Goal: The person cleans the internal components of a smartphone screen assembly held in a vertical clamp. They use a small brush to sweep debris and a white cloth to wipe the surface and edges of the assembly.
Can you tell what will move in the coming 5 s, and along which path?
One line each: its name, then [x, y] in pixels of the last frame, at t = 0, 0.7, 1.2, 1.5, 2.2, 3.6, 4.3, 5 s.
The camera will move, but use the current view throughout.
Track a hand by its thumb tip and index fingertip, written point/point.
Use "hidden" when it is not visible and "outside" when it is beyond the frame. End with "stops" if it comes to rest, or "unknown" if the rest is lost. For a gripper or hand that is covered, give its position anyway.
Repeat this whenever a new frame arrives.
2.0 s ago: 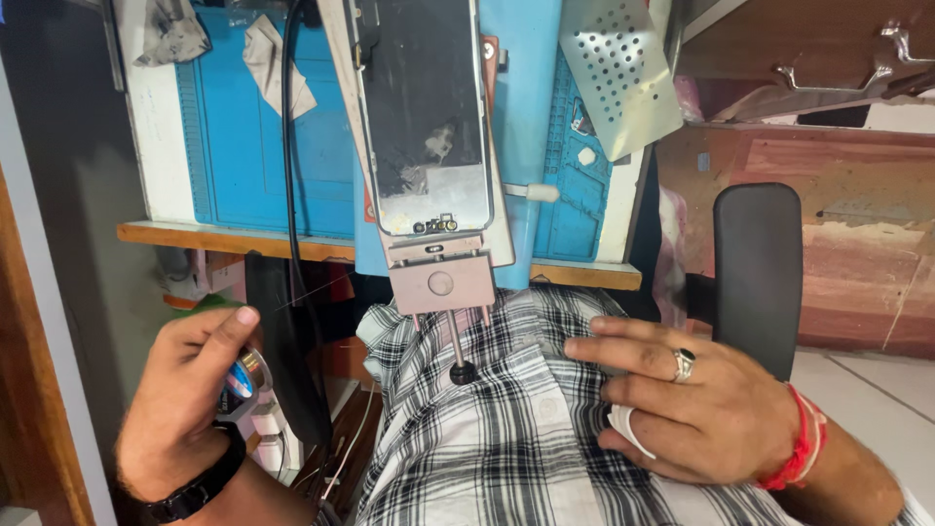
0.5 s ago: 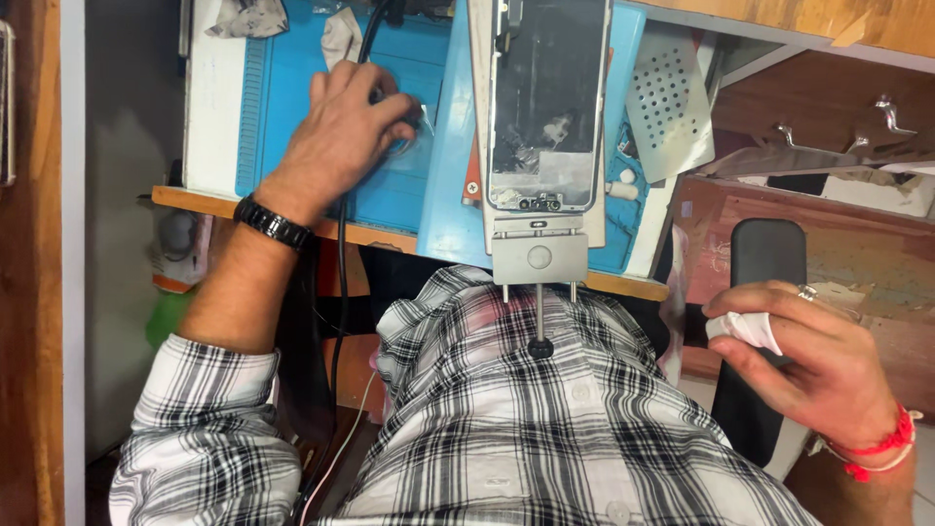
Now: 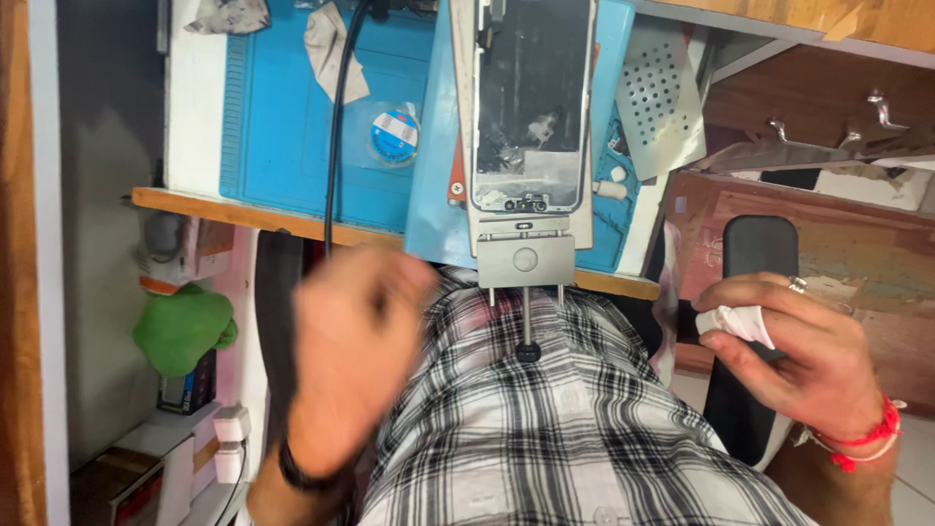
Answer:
left hand: [411, 275]/[412, 276] [520, 331]/[538, 346] [532, 350]/[539, 354] [515, 350]/[548, 361] [538, 364]/[534, 364] [520, 369]/[541, 377] [545, 399]/[534, 393] [532, 392]/[533, 387]

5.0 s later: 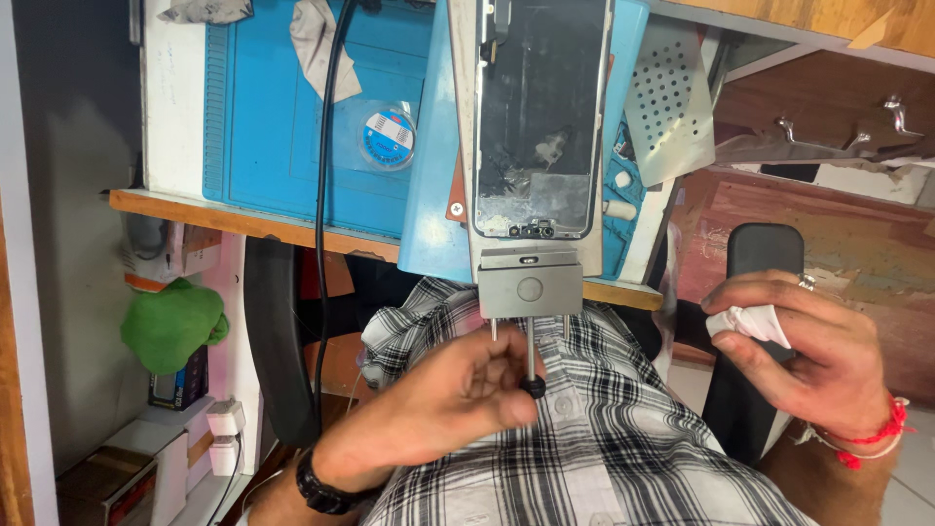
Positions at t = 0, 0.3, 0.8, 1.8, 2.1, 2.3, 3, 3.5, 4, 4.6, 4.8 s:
blue spool of thin wire: [387, 136] [387, 136] [387, 136] [238, 252] [223, 283] [234, 304] [200, 382] [195, 408] [196, 422] [216, 435] [260, 424]
small folded white cloth: [749, 324] [751, 323] [817, 335] [808, 315] [814, 319] [812, 306] [748, 319] [697, 332] [706, 330] [718, 345] [751, 385]
left hand: [535, 398]/[535, 390] [527, 392]/[544, 393] [343, 217]/[337, 206] [290, 243]/[266, 223] [273, 274]/[246, 261] [267, 283]/[243, 280] [223, 321]/[201, 354] [206, 354]/[207, 380] [214, 363]/[217, 390] [244, 376]/[234, 412] [284, 369]/[261, 402]
right hand: [720, 337]/[729, 329] [720, 337]/[729, 327] [814, 355]/[786, 341] [817, 341]/[780, 337] [831, 339]/[787, 330] [826, 323]/[787, 317] [725, 321]/[738, 332] [674, 349]/[676, 346] [682, 351]/[686, 345] [702, 369]/[708, 364] [724, 408]/[725, 405]

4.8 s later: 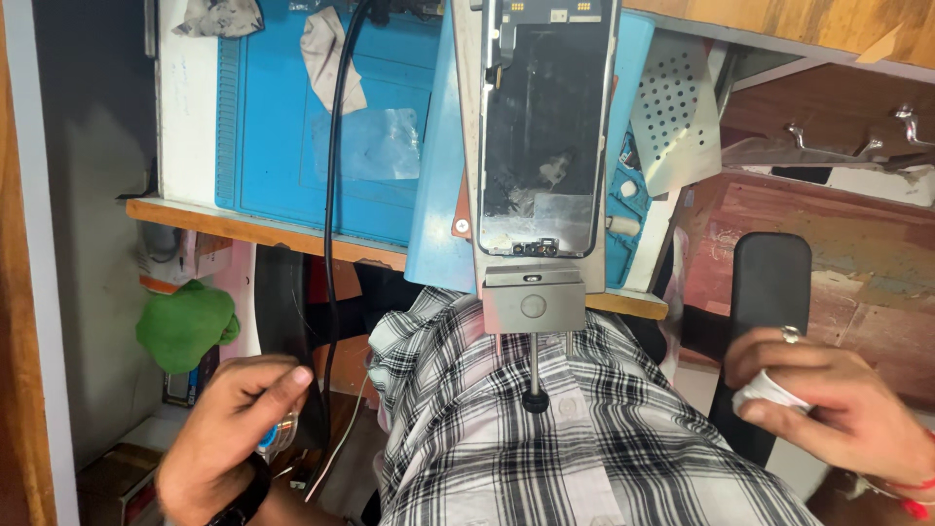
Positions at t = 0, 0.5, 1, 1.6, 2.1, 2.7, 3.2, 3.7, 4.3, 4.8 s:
blue spool of thin wire: [276, 434] [269, 442] [250, 447] [260, 446] [260, 476] [267, 483] [294, 456] [293, 434] [299, 419] [298, 410]
small folded white cloth: [768, 393] [759, 383] [737, 367] [745, 372] [739, 360] [756, 337] [776, 372] [791, 406] [795, 411] [763, 411]
left hand: [298, 376]/[276, 409] [294, 381]/[274, 419] [282, 383]/[264, 425] [291, 385]/[275, 426] [294, 410]/[273, 450] [300, 425]/[277, 460] [322, 402]/[302, 437] [321, 384]/[299, 416] [324, 369]/[306, 401] [331, 357]/[314, 394]
right hand: [741, 416]/[742, 412] [736, 406]/[737, 403] [720, 396]/[720, 391] [730, 406]/[732, 398] [731, 389]/[734, 382] [746, 363]/[744, 351] [762, 400]/[751, 390] [764, 433]/[759, 424] [772, 439]/[759, 428] [744, 440]/[745, 440]

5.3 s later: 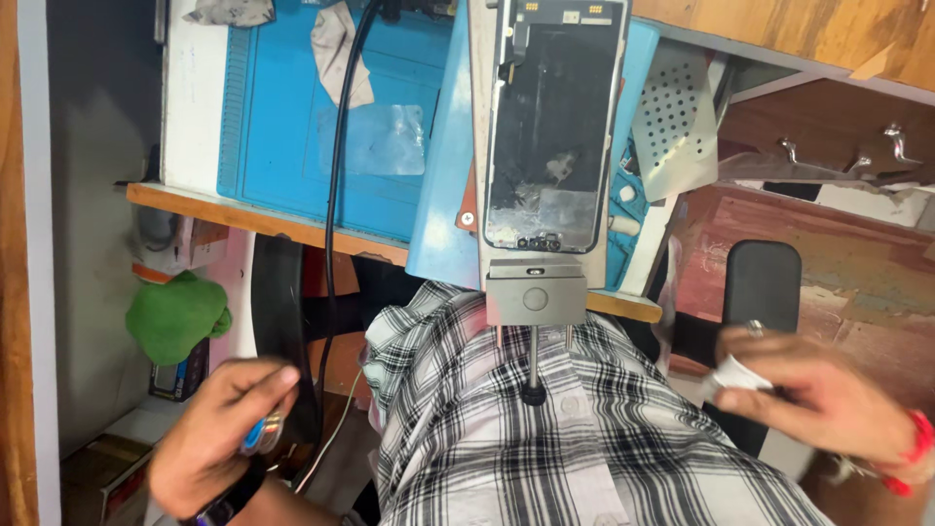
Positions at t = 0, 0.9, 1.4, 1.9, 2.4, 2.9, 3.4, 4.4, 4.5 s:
blue spool of thin wire: [262, 434] [260, 418] [262, 410] [279, 399] [251, 430] [228, 454] [297, 375] [299, 153] [325, 146]
small folded white cloth: [735, 377] [713, 398] [717, 410] [731, 416] [747, 363] [751, 319] [883, 308] [796, 279] [798, 281]
left hand: [292, 375]/[276, 415] [288, 364]/[274, 404] [287, 355]/[274, 390] [303, 347]/[285, 384] [276, 372]/[265, 410] [249, 392]/[242, 429] [338, 323]/[301, 354] [310, 116]/[305, 118] [331, 114]/[327, 110]
right hand: [733, 409]/[727, 401] [704, 427]/[718, 428] [703, 434]/[716, 436] [714, 440]/[742, 447] [733, 387]/[727, 370] [739, 344]/[741, 326] [852, 327]/[844, 328] [782, 310]/[774, 287] [784, 312]/[777, 287]

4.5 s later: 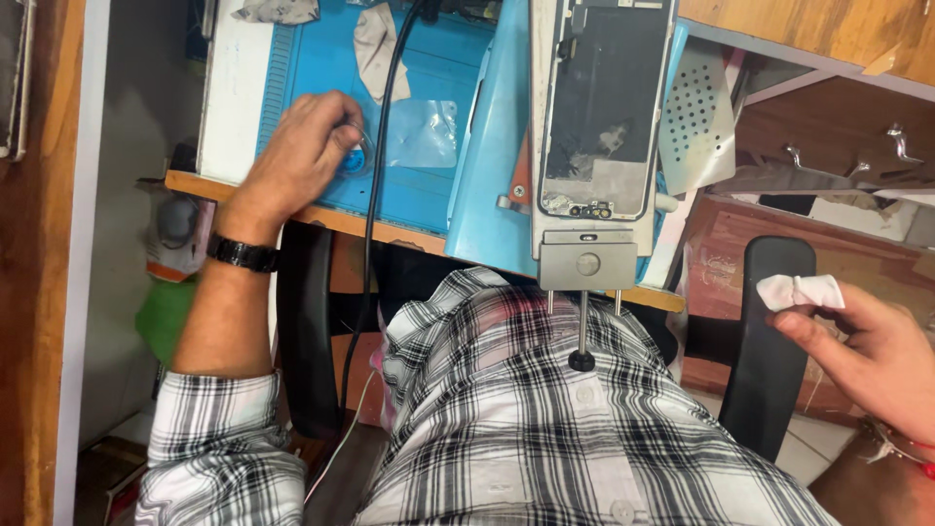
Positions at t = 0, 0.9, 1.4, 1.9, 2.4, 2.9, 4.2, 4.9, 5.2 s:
small folded white cloth: [801, 292] [791, 283] [786, 286] [790, 282] [789, 280] [787, 276] [778, 267] [786, 259] [789, 257]
grey metal clamp with screw knob: [587, 263] [571, 265] [553, 270] [559, 270] [551, 275] [544, 272] [536, 267] [535, 257] [535, 257]
left hand: [359, 125]/[354, 121] [603, 358]/[613, 362] [566, 367]/[570, 392] [570, 368]/[578, 393] [562, 372]/[568, 393] [545, 363]/[559, 391] [591, 293]/[531, 217] [356, 42]/[348, 48] [347, 44]/[329, 20]
right hand: [788, 322]/[781, 299] [775, 312]/[772, 284] [771, 315]/[769, 289] [775, 307]/[772, 283] [774, 308]/[773, 283] [772, 303]/[773, 276] [763, 293]/[764, 268] [770, 284]/[771, 262] [775, 282]/[776, 257]

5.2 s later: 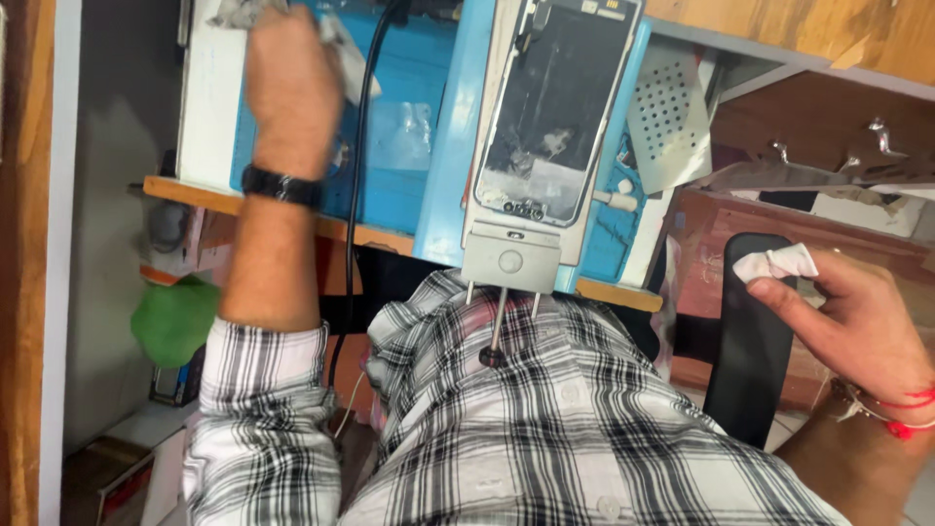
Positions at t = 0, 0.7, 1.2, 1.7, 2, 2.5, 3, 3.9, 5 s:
crumpled beige rag: [345, 58] [471, 211] [478, 216] [472, 215] [462, 216] [445, 229] [440, 202] [411, 66] [411, 66]
grey metal clamp with screw knob: [510, 260] [510, 260] [527, 268] [524, 268] [513, 266] [495, 269] [497, 267] [497, 267] [491, 258]
left hand: [330, 43]/[312, 19] [517, 266]/[458, 201] [573, 294]/[516, 205] [563, 297]/[501, 207] [548, 290]/[488, 210] [486, 274]/[422, 196] [411, 180]/[419, 174] [364, 196]/[360, 211] [469, 339]/[486, 350]

